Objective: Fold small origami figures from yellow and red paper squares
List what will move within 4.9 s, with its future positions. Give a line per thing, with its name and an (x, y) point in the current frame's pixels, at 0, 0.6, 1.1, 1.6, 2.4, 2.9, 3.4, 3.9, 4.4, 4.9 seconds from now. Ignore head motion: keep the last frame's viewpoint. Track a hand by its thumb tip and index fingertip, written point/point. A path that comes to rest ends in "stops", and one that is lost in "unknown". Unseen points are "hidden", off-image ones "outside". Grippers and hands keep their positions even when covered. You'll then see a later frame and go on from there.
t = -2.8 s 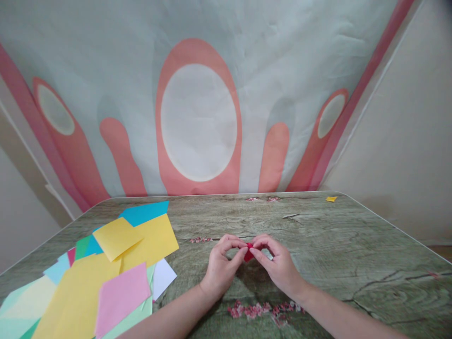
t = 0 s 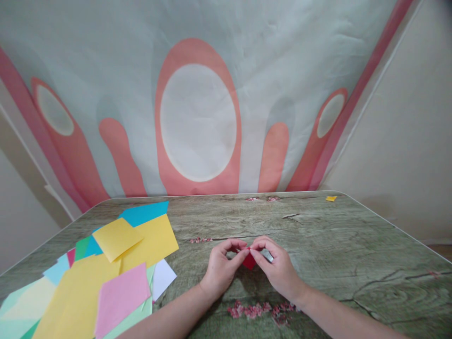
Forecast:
left hand: (247, 251)/(247, 249) (253, 258)/(251, 244) (248, 251)/(244, 238) (251, 253)/(246, 244) (250, 254)/(244, 256) (252, 253)/(243, 246) (251, 252)/(248, 247) (248, 253)/(246, 252) (248, 255)/(247, 254) (247, 250)/(242, 250)
right hand: (254, 251)/(253, 255) (253, 249)/(252, 252) (255, 243)/(253, 247) (253, 246)/(253, 246) (254, 248)/(251, 248) (252, 248)/(249, 253) (252, 247)/(250, 243) (251, 248)/(249, 254) stops

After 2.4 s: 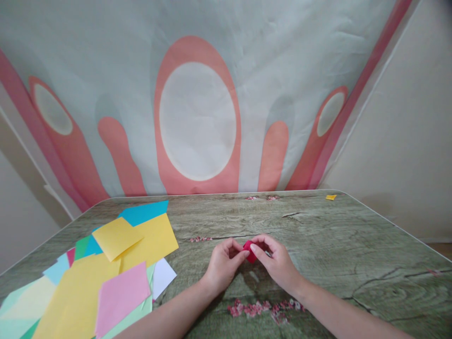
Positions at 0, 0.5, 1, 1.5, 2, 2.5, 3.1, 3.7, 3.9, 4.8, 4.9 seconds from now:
left hand: (250, 252)/(243, 255) (252, 252)/(243, 245) (250, 250)/(248, 246) (248, 252)/(246, 251) (248, 254)/(247, 253) (246, 249)/(242, 248) (248, 252)/(250, 246) (246, 248)/(247, 253) (244, 243)/(243, 248) (247, 247)/(242, 234) (248, 249)/(243, 235)
right hand: (254, 247)/(251, 246) (251, 247)/(249, 251) (252, 246)/(250, 242) (251, 246)/(249, 252) (252, 246)/(249, 250) (252, 245)/(249, 249) (250, 250)/(250, 259) (250, 253)/(252, 261) (250, 251)/(252, 257) (251, 247)/(258, 260) (252, 244)/(256, 256)

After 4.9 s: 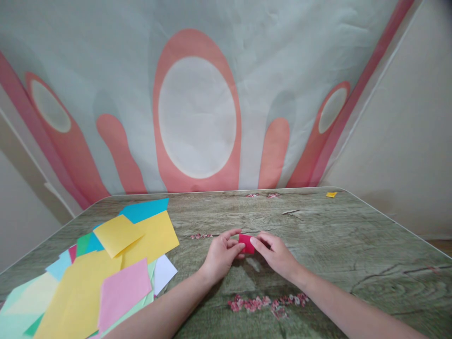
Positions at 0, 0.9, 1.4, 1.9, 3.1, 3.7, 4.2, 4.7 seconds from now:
small red folded origami paper: (246, 243) (251, 255) (250, 252) (246, 251) (250, 245) (249, 243) stops
left hand: (248, 245)/(243, 232) (249, 251)/(249, 235) (249, 247)/(246, 235) (247, 245)/(245, 235) (248, 251)/(247, 261) (250, 250)/(247, 258) (249, 246)/(246, 254) (246, 247)/(247, 252)
right hand: (253, 241)/(256, 252) (250, 245)/(253, 255) (251, 241)/(262, 255) (256, 249)/(245, 247) (250, 248)/(254, 257) (249, 252)/(249, 247) (252, 243)/(255, 257) (254, 241)/(253, 252)

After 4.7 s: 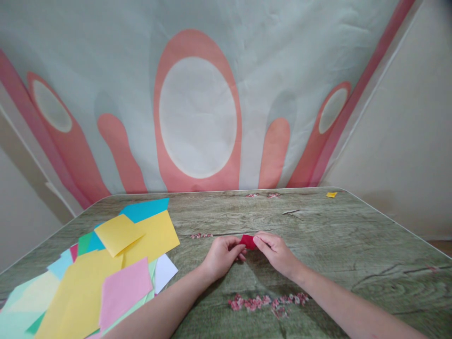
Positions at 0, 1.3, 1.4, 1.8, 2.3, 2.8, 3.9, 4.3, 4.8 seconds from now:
left hand: (246, 246)/(248, 251) (245, 252)/(249, 252) (245, 251)/(249, 252) (244, 253)/(250, 251) (244, 255)/(250, 252) (250, 268)/(251, 252) stops
right hand: (254, 241)/(253, 252) (256, 255)/(252, 252) (256, 252)/(251, 252) (255, 246)/(254, 249) (254, 243)/(255, 247) (254, 242)/(255, 247) (255, 243)/(256, 247) (254, 242)/(257, 247) (262, 238)/(254, 238)

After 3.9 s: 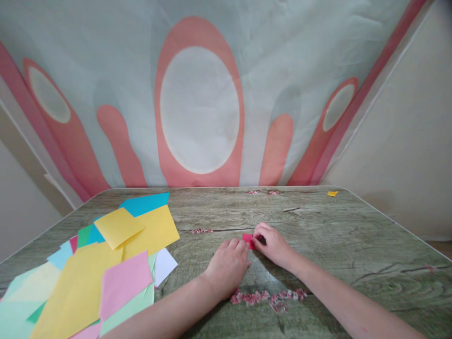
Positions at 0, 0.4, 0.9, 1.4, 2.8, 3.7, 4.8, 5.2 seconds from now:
left hand: (250, 264)/(250, 248) (250, 264)/(250, 248) (250, 264)/(250, 249) (251, 263)/(249, 247) (233, 244)/(243, 241) (243, 258)/(253, 247) (240, 243)/(248, 236) (237, 244)/(247, 242)
right hand: (254, 239)/(256, 243) (254, 238)/(257, 243) (262, 235)/(254, 234) (259, 251)/(253, 249) (263, 249)/(256, 247) (261, 249)/(254, 244) (259, 249)/(251, 245) (257, 246)/(247, 240)

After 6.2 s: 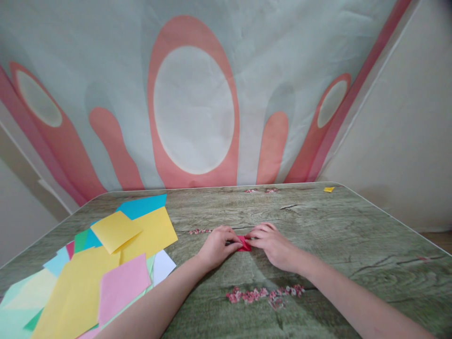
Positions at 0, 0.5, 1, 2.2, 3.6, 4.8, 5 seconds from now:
left hand: (243, 245)/(244, 246) (241, 239)/(242, 241) (239, 239)/(238, 241) (237, 238)/(235, 241) (247, 269)/(243, 241) stops
right hand: (258, 246)/(243, 246) (259, 247)/(240, 242) (261, 248)/(241, 243) (262, 256)/(240, 248) (264, 264)/(240, 249) (260, 263)/(240, 250) (260, 264)/(240, 249)

